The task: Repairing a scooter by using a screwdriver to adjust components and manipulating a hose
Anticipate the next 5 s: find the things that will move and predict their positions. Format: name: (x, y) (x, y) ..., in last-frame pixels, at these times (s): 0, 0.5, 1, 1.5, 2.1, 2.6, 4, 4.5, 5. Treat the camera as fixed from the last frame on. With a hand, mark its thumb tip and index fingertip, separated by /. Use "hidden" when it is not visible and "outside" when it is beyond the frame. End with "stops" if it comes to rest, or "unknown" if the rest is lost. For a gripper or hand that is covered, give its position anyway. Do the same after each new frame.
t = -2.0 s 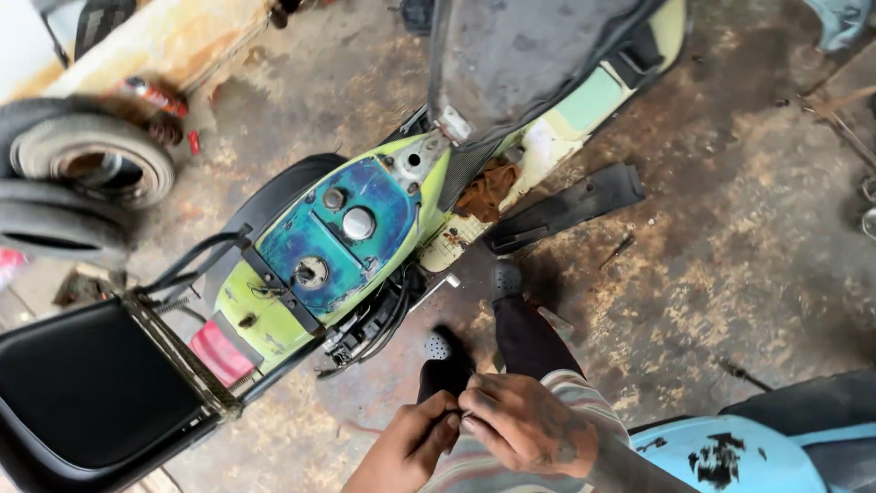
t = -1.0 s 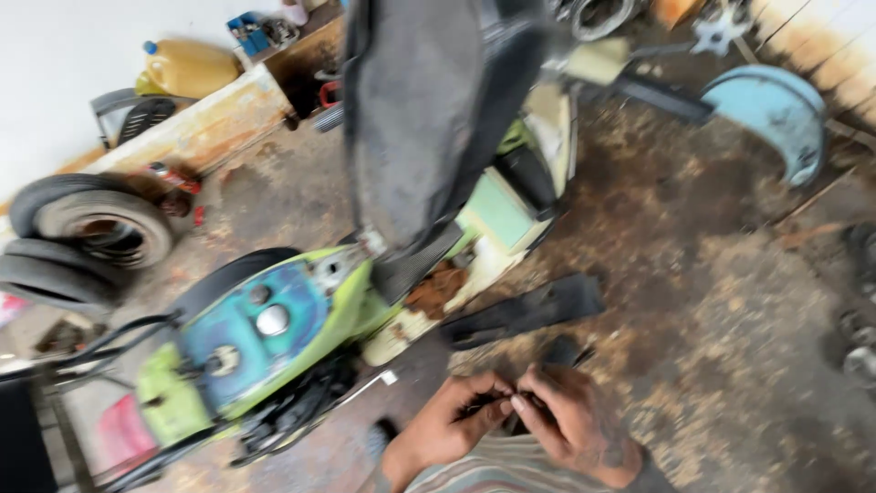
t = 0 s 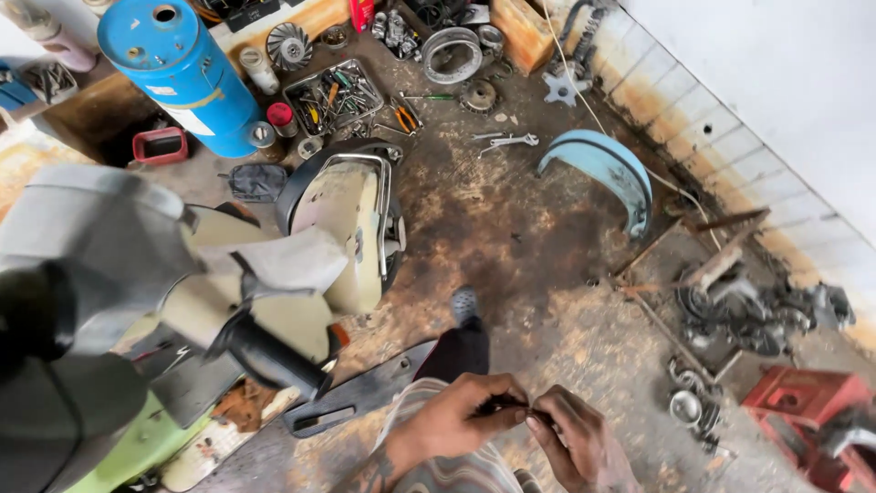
thin pinkish-brown hose: (527, 408) (578, 210) (591, 115) (554, 76) (469, 37) (458, 29) outside (452, 67) (462, 124)
left hand: (521, 419)/(524, 415) (571, 204)/(577, 204) (591, 114)/(592, 108) (556, 62)/(556, 68) (467, 31)/(473, 37) (460, 28)/(464, 33) outside unknown
right hand: (529, 420)/(535, 422) (589, 224)/(589, 229) (595, 122)/(594, 125) (557, 82)/(566, 94) (474, 37)/(484, 39) (461, 26)/(473, 31) outside outside outside

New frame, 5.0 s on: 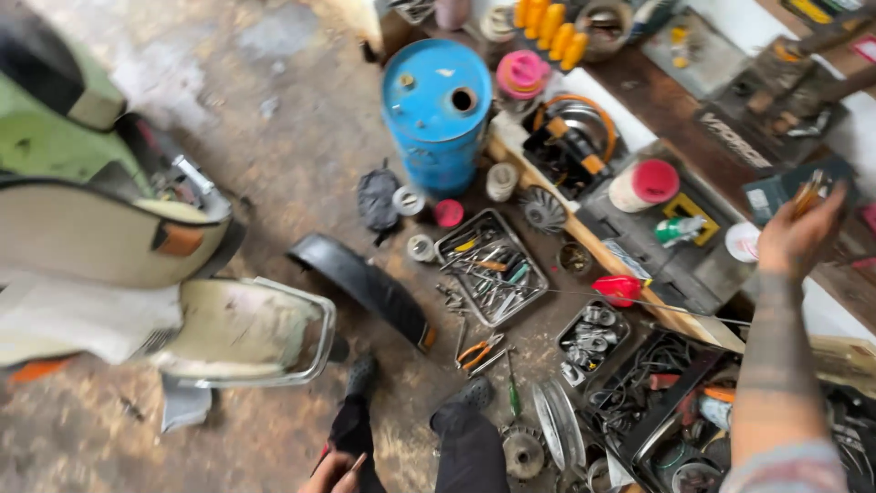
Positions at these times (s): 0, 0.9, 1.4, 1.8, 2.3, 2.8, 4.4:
thin pinkish-brown hose: (357, 466) outside outside outside outside outside hidden
orange lighter: (809, 193) outside outside outside outside outside (99, 294)
left hand: (351, 475)/(354, 469) outside outside outside outside outside outside/(12, 238)
right hand: (794, 206)/(843, 180) outside outside outside outside outside (90, 293)/(97, 297)

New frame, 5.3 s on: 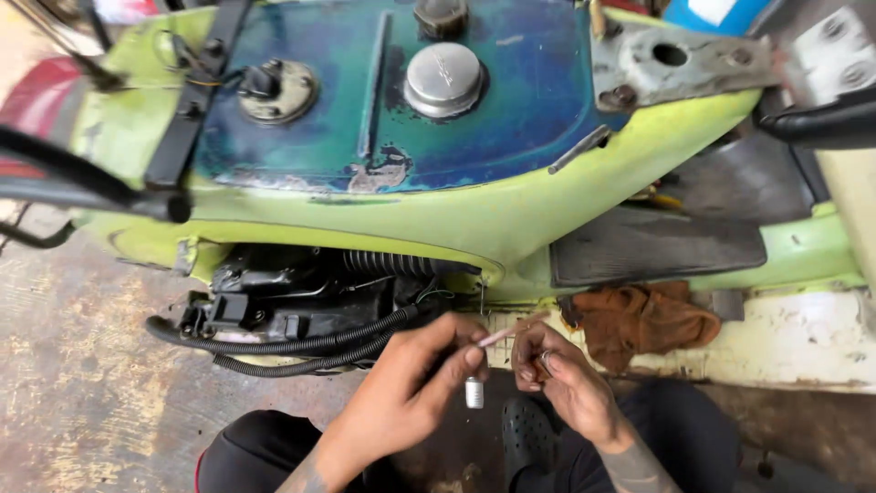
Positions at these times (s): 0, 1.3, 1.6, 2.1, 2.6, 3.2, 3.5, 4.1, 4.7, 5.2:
thin pinkish-brown hose: (490, 340) (499, 319) (496, 317) (496, 316) (506, 328) (523, 345) (522, 349) (523, 353) (515, 347) (509, 343)
orange lighter: (542, 364) (546, 316) (557, 316) (554, 316) (567, 324) (584, 332) (587, 330) (584, 336) (570, 345) (567, 351)
left hand: (476, 358)/(487, 356) (486, 344)/(485, 352) (482, 344)/(480, 347) (484, 346)/(479, 342) (489, 348)/(494, 352) (499, 362)/(497, 383) (496, 365)/(501, 391) (495, 374)/(501, 391) (495, 370)/(492, 376) (493, 367)/(489, 365)
right hand: (549, 356)/(521, 358) (541, 328)/(552, 291) (544, 333)/(569, 293) (547, 334)/(566, 301) (548, 340)/(582, 306) (558, 349)/(619, 326) (557, 345)/(619, 323) (549, 352)/(611, 327) (542, 362)/(601, 333) (547, 371)/(596, 332)

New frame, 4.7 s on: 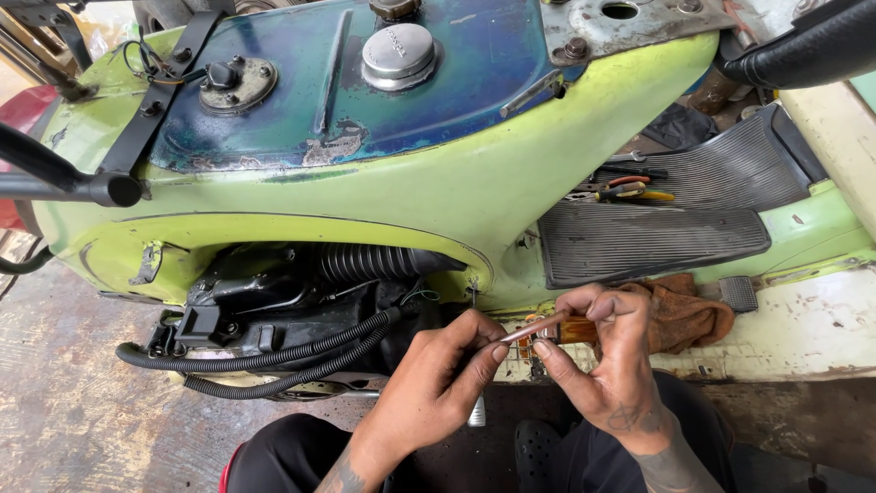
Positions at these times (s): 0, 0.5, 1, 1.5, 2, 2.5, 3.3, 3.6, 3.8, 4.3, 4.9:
thin pinkish-brown hose: (517, 334) (512, 331) (512, 333) (514, 340) (519, 345) (528, 348) (531, 354) stops
orange lighter: (571, 331) (569, 339) (570, 340) (574, 339) (578, 341) (583, 340) (589, 334) stops
left hand: (498, 352)/(497, 360) (497, 350)/(493, 348) (499, 352)/(494, 349) (500, 356)/(499, 353) (503, 358)/(502, 364) (507, 361)/(504, 380) (507, 360)/(518, 394) (505, 358)/(517, 391) (504, 359)/(515, 389) (509, 370)/(504, 391) (510, 372)/(506, 379)
right hand: (547, 352)/(598, 316) (552, 361)/(594, 317) (555, 357)/(592, 315) (557, 363)/(599, 319) (559, 368)/(605, 326) (559, 365)/(610, 327) (562, 357)/(616, 322) (568, 357)/(621, 324) (569, 359)/(622, 325) (566, 361)/(620, 325) (560, 361)/(618, 329)

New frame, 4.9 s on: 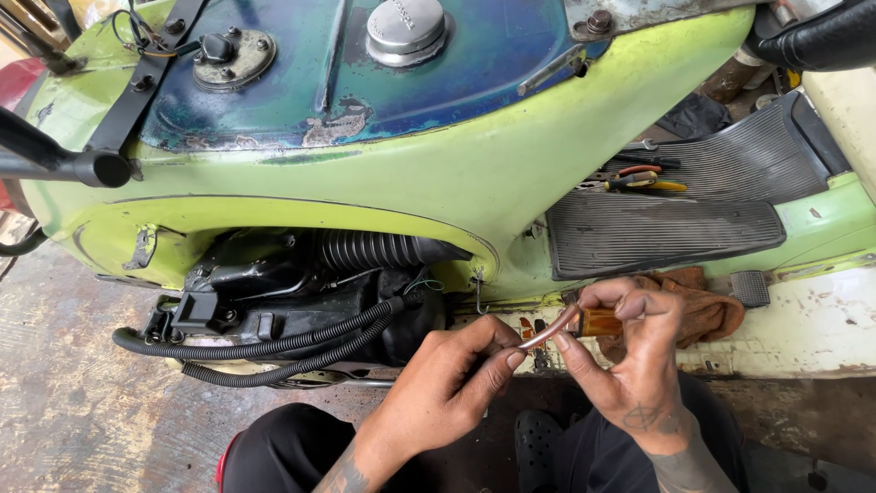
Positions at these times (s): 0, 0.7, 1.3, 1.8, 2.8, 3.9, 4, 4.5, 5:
orange lighter: (595, 322) (577, 337) (573, 340) (571, 342) (577, 339) (592, 330) (599, 324) (625, 246) (512, 177)
left hand: (515, 359)/(510, 366) (512, 353)/(505, 352) (512, 353)/(502, 351) (514, 356)/(504, 351) (511, 358)/(507, 362) (516, 361)/(509, 388) (516, 361)/(517, 386) (505, 359)/(528, 371) (539, 389)/(544, 382)
right hand: (564, 346)/(625, 314) (559, 359)/(610, 316) (556, 363)/(602, 318) (554, 362)/(598, 317) (562, 365)/(611, 320) (565, 351)/(626, 318) (569, 348)/(630, 316) (607, 250)/(628, 235) (616, 284)/(589, 267)

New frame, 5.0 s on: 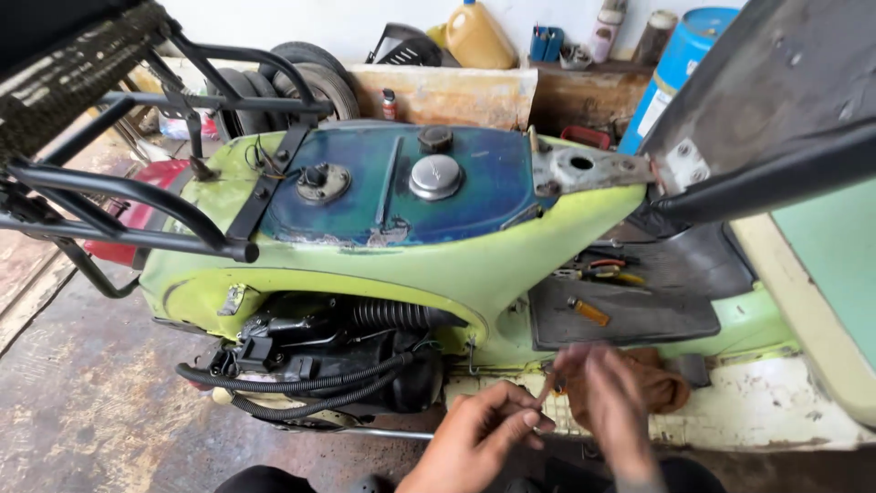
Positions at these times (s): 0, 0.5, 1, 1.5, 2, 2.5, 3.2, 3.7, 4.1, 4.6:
thin pinkish-brown hose: (543, 392) (552, 371) (520, 317) (516, 299) (514, 305) (518, 297) (521, 301) (515, 299) (512, 293) (511, 287)
thin bent metal pipe: (515, 219) (515, 219) (443, 232) (470, 226) (474, 227) (480, 232) (478, 234) (480, 242) (482, 245) (485, 249)
left hand: (532, 421)/(535, 419) (435, 314)/(443, 296) (430, 235)/(454, 223) (460, 226)/(469, 217) (463, 222)/(472, 213) (468, 226)/(478, 217) (466, 225)/(475, 216) (465, 232)/(477, 223) stops
right hand: (587, 367)/(569, 353) (556, 368)/(547, 346) (515, 332)/(527, 318) (513, 316)/(529, 302) (511, 320)/(529, 307) (517, 303)/(523, 290) (518, 314)/(525, 302) (512, 310)/(525, 294) (501, 295)/(518, 278) (501, 290)/(514, 273)

